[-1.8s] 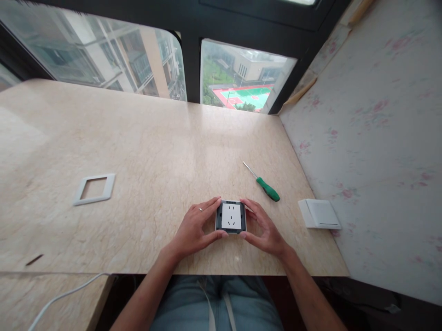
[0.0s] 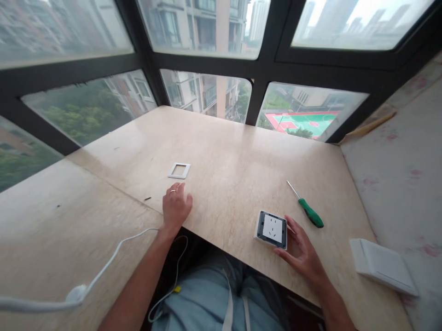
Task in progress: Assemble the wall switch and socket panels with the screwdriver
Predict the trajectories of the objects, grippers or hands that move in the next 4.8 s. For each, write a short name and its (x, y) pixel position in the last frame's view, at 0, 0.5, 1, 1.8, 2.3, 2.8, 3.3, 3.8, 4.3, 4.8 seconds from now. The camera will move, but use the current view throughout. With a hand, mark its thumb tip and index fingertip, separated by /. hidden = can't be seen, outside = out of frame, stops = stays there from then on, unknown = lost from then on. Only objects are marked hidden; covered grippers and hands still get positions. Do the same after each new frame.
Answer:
white square cover frame: (180, 170) (180, 170) (180, 170) (181, 171) (175, 178) (189, 181) stops
small dark screw: (148, 199) (144, 203) (141, 208) hidden hidden hidden hidden (242, 206) (266, 213) (270, 214)
left hand: (189, 194)/(186, 185) (142, 205)/(149, 201) (135, 208)/(140, 208) (178, 183)/(181, 184) (176, 189)/(179, 190) (187, 192)/(190, 195) (189, 188)/(191, 189) (243, 202)/(242, 206) (267, 215)/(269, 215) (267, 211)/(275, 214)

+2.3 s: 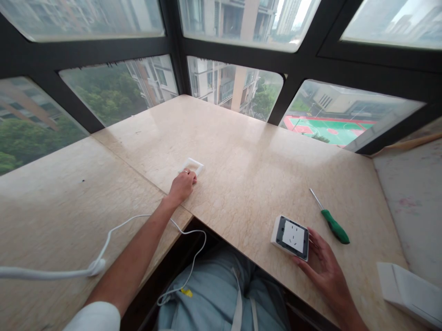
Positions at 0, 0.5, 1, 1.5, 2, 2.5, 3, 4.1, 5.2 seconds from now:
white square cover frame: (192, 168) (206, 173) stops
small dark screw: hidden hidden hidden (263, 207) (289, 218) (292, 220) hidden hidden hidden
left hand: (193, 179)/(195, 182) (204, 184)/(206, 187) (208, 180)/(209, 182) (267, 203)/(265, 208) (291, 221)/(293, 222) (291, 217)/(300, 221) (283, 222)/(293, 227) (285, 225)/(294, 224) (284, 246)/(292, 217)

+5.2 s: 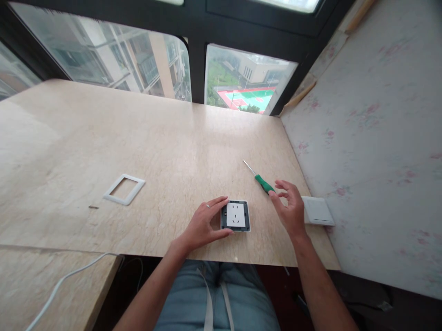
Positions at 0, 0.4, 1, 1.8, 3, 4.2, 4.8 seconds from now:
green-handled screwdriver: (262, 181) (261, 179) (279, 187) (245, 202) (231, 203) (229, 201) (235, 199)
right hand: (270, 192)/(273, 181) (265, 188)/(268, 186) (285, 187)/(290, 176) (259, 203)/(259, 183) (229, 210)/(231, 184) (237, 204)/(223, 179) (237, 201)/(228, 181)

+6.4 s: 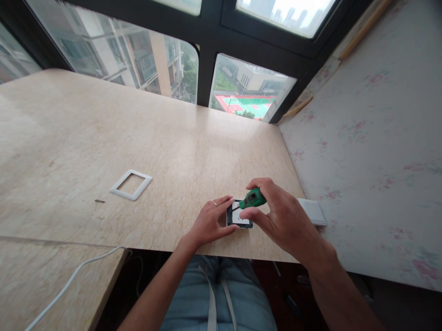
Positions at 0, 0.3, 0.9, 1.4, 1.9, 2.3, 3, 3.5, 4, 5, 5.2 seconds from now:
green-handled screwdriver: (247, 202) (251, 201) (254, 193) (256, 191) (255, 191) (255, 194) (254, 192) (255, 190) (254, 190) (260, 204) (260, 203)
right hand: (243, 205)/(248, 193) (257, 204)/(245, 184) (260, 196)/(247, 174) (265, 198)/(252, 180) (252, 210)/(247, 184) (255, 203)/(247, 189) (252, 200)/(247, 182) (268, 196)/(251, 179) (263, 199)/(251, 177) (263, 203)/(258, 193) (264, 199)/(256, 189)

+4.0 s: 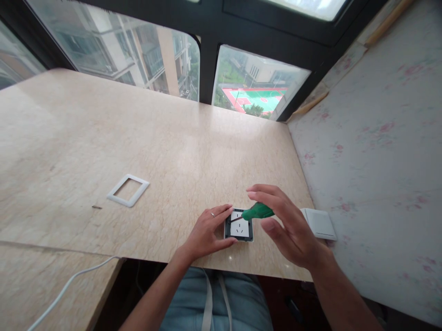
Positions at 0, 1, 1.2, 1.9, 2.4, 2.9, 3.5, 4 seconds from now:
green-handled screwdriver: (251, 213) (258, 230) (257, 228) (249, 229) (248, 222) (248, 228) (257, 224) (279, 199)
right hand: (261, 224)/(248, 198) (261, 229)/(256, 217) (262, 224)/(254, 211) (251, 224)/(239, 213) (236, 216)/(254, 211) (248, 232)/(242, 217) (249, 219)/(266, 213) (277, 203)/(289, 200)

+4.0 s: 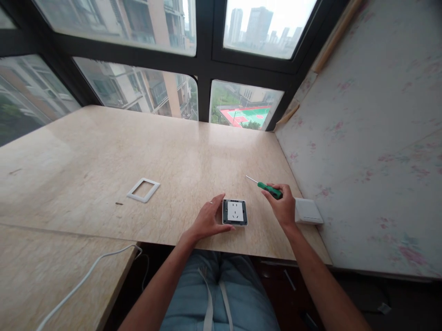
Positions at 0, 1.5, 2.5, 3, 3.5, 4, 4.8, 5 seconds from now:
green-handled screwdriver: (265, 188) (260, 196) (262, 196) stops
small dark screw: (119, 203) (115, 205) (132, 200) (216, 202) (231, 196) (237, 196) (245, 199) (247, 203)
left hand: (233, 229)/(226, 194) (115, 208)/(124, 205) (137, 195)/(133, 198) (217, 199)/(211, 200) (233, 199)/(230, 189) (237, 197)/(234, 189) (244, 200)/(245, 199) (245, 206)/(250, 205)
right hand: (263, 190)/(273, 187) (264, 205)/(264, 200) (267, 203)/(266, 200) (269, 202)/(267, 200) (265, 206)/(260, 203) (252, 217)/(249, 209) (239, 228)/(249, 196) (239, 227)/(250, 195)

